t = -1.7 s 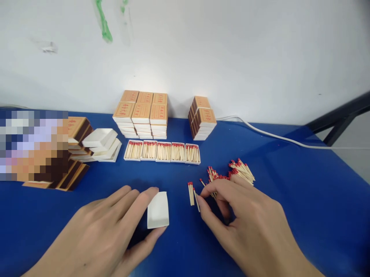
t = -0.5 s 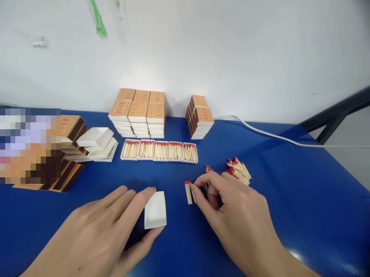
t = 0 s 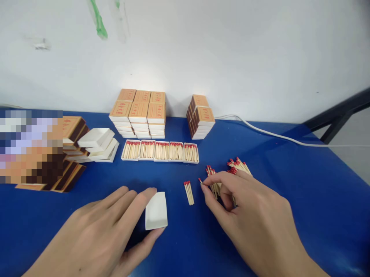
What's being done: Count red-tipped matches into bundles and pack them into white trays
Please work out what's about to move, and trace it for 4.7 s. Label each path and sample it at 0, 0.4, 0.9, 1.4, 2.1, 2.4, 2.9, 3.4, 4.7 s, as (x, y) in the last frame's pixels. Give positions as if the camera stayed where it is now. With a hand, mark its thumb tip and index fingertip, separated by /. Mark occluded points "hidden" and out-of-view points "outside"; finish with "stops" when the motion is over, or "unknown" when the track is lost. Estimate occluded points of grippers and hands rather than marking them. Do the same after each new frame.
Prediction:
red-tipped match: (202, 184) (197, 189) (197, 194) (197, 194) (194, 191) (193, 192) (193, 192) hidden hidden
red-tipped match: hidden hidden (209, 182) (201, 192) (195, 191) (194, 191) (194, 192) hidden hidden
red-tipped match: hidden hidden hidden hidden hidden hidden (208, 182) (203, 181) (196, 190)
right hand: (212, 180)/(213, 194) (206, 183)/(209, 196) (225, 182)/(216, 187) (215, 180)/(217, 193) (203, 187)/(206, 200) (199, 187)/(203, 198) (223, 181)/(216, 182) (209, 180)/(216, 193) (206, 183)/(209, 189)

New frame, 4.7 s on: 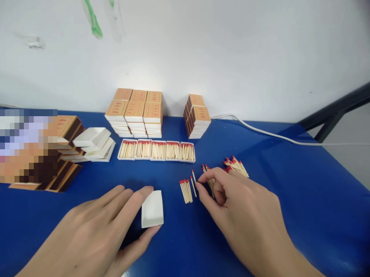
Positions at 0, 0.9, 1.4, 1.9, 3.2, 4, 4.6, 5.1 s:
red-tipped match: hidden hidden hidden (206, 182) (197, 192) stops
right hand: (202, 181)/(205, 187) (217, 175)/(212, 181) (220, 178)/(210, 177) (217, 175)/(210, 177) (204, 174)/(211, 191) (211, 178)/(209, 186) (213, 180)/(215, 193) (212, 175)/(212, 186)

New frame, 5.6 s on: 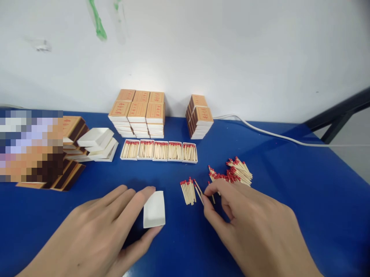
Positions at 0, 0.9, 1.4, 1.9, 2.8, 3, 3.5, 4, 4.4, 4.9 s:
pair of red-tipped matches: hidden hidden hidden hidden (204, 185) (204, 184) (200, 184) (200, 186) (199, 192) (199, 192)
right hand: (221, 193)/(214, 205) (207, 180)/(210, 196) (194, 210)/(206, 196) (192, 192)/(205, 194) (211, 175)/(217, 184) (209, 177)/(215, 187) (206, 179)/(211, 190) (208, 183)/(211, 192) (219, 172)/(217, 179) (217, 172)/(214, 175)

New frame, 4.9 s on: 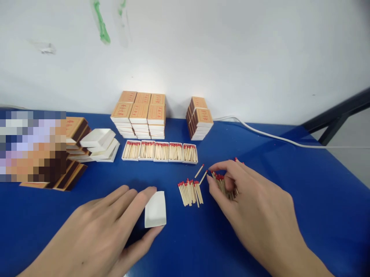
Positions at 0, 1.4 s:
right hand: (217, 172)/(214, 175) (207, 184)/(214, 194)

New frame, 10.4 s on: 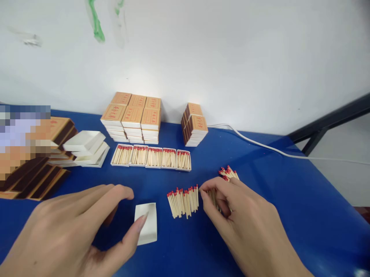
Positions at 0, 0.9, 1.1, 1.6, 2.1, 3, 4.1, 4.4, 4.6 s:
left hand: (134, 213)/(134, 201) (140, 228)/(145, 194) (140, 225)/(146, 192) (140, 226)/(144, 194) (141, 225)/(144, 194) (139, 227)/(142, 195) (144, 224)/(144, 196) stops
right hand: (208, 190)/(206, 200) (213, 191)/(207, 179) (208, 190)/(206, 182) (215, 194)/(210, 198) (207, 196)/(208, 200) (202, 192)/(201, 201) (219, 192)/(213, 187) (205, 190)/(208, 190) (202, 189)/(205, 191)

